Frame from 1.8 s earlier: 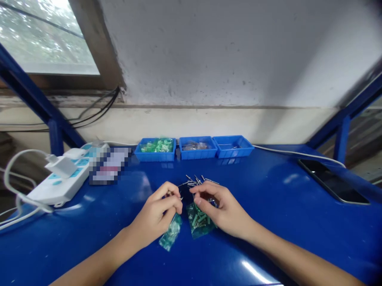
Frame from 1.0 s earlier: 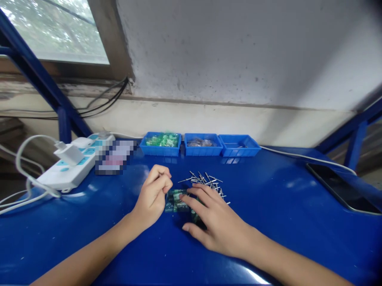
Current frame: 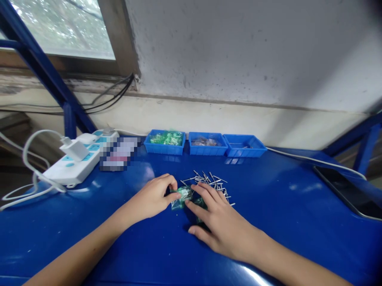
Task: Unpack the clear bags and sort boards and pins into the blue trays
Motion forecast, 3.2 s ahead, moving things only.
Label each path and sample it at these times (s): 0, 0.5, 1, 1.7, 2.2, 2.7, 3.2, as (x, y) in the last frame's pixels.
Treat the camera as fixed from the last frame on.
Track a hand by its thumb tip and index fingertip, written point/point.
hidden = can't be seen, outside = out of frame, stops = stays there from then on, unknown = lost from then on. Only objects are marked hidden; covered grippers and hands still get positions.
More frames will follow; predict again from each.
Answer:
small clear bag of green boards: (182, 197) (195, 189) (178, 163) (176, 146) (175, 137) stops
larger clear bag of green boards: (201, 214) (201, 214) (201, 214) (201, 214) (208, 216) (204, 188) (210, 188)
left hand: (179, 192)/(175, 192) (193, 206)/(196, 205) (173, 166)/(175, 165) (171, 142)/(173, 147) (191, 181)/(197, 175) (192, 178)/(198, 189) (193, 193)/(204, 195)
right hand: (192, 231)/(185, 202) (204, 198)/(196, 198) (209, 206)/(194, 197) (207, 198)/(198, 190) (212, 221)/(196, 196) (218, 197)/(211, 194) (208, 197)/(203, 189)

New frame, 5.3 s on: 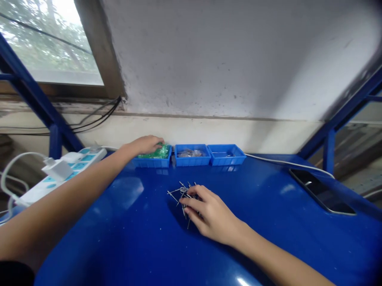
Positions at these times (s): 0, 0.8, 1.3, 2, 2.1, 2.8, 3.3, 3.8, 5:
left hand: (162, 146)/(163, 144) (162, 148)/(165, 147) (160, 150)/(163, 145) (162, 153)/(162, 153) (162, 151)/(164, 150) (170, 206)/(179, 193) (161, 196)/(161, 199) (167, 204)/(168, 205) (162, 198)/(165, 201)
right hand: (189, 210)/(180, 203) (186, 215)/(178, 205) (185, 218)/(178, 208) (185, 217)/(177, 206) (186, 213)/(179, 202) (173, 215)/(175, 187) (172, 219)/(170, 192) (175, 205)/(171, 204) (175, 203)/(174, 201)

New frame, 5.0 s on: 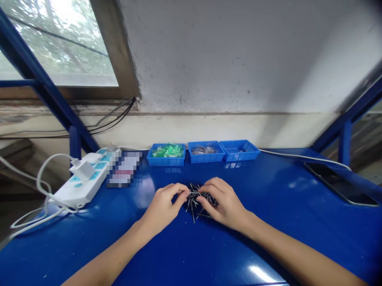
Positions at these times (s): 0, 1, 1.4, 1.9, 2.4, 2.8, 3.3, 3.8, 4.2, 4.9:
metal pin: hidden (187, 193) (195, 196) (196, 195) (209, 181) hidden hidden hidden hidden hidden
left hand: (187, 193)/(189, 196) (175, 192)/(179, 197) (184, 195)/(189, 202) (188, 196)/(191, 198) (187, 196)/(190, 196) (184, 199)/(185, 201) (185, 195)/(186, 199) (189, 198)/(191, 204) (188, 198)/(188, 204) (186, 203)/(191, 204)
right hand: (201, 197)/(200, 195) (208, 188)/(207, 187) (203, 198)/(200, 199) (203, 198)/(202, 197) (220, 180)/(219, 178) (237, 161)/(238, 163) (205, 194)/(203, 191) (201, 199)/(201, 199) (201, 201)/(200, 198) (257, 149)/(260, 145)

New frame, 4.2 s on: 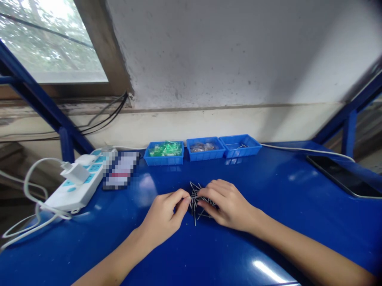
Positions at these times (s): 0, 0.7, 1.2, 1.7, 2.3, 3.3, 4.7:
left hand: (187, 199)/(188, 206) (186, 204)/(191, 204) (188, 202)/(190, 206) (192, 202)/(191, 199) (188, 198)/(191, 202) (184, 191)/(183, 200) (190, 196)/(193, 201)
right hand: (202, 203)/(200, 199) (260, 144)/(262, 140) (200, 205)/(195, 191) (201, 206)/(199, 207) (203, 202)/(200, 200) (202, 194)/(201, 193) (199, 203)/(199, 196)

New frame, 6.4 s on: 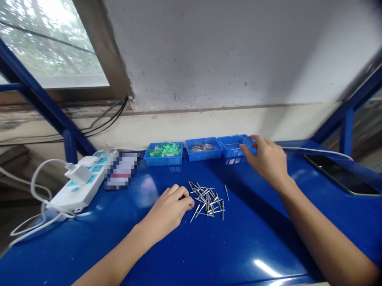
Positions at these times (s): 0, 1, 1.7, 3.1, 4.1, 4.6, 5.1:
left hand: (188, 205)/(192, 209) (187, 188)/(185, 195) (187, 195)/(191, 192) (183, 190)/(188, 186) (186, 189)/(186, 195) (188, 191)/(190, 195) (186, 186)/(187, 190)
right hand: (245, 148)/(248, 144) (197, 201)/(197, 200) (200, 194)/(202, 196) (199, 184)/(195, 173) (197, 195)/(197, 194) (200, 195)/(203, 194) (220, 167)/(221, 157)

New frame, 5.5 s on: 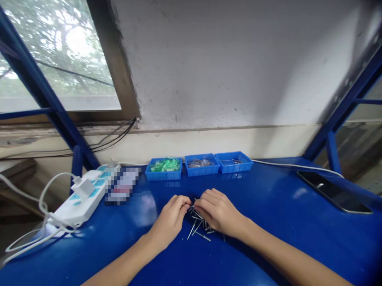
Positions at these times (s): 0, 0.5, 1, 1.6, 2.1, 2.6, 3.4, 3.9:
metal pin: hidden hidden hidden (190, 204) (192, 204) (206, 181) hidden hidden
left hand: (185, 205)/(189, 207) (185, 202)/(186, 209) (190, 212)/(194, 208) (184, 203)/(185, 210) (186, 204)/(187, 206) (188, 204)/(191, 200) (183, 204)/(188, 201) (186, 204)/(187, 207)
right hand: (197, 208)/(196, 208) (198, 208)/(197, 205) (228, 167)/(230, 164) (197, 208)/(196, 205) (198, 205)/(199, 205) (215, 182)/(214, 182) (195, 207)/(196, 206) (197, 201)/(198, 203)

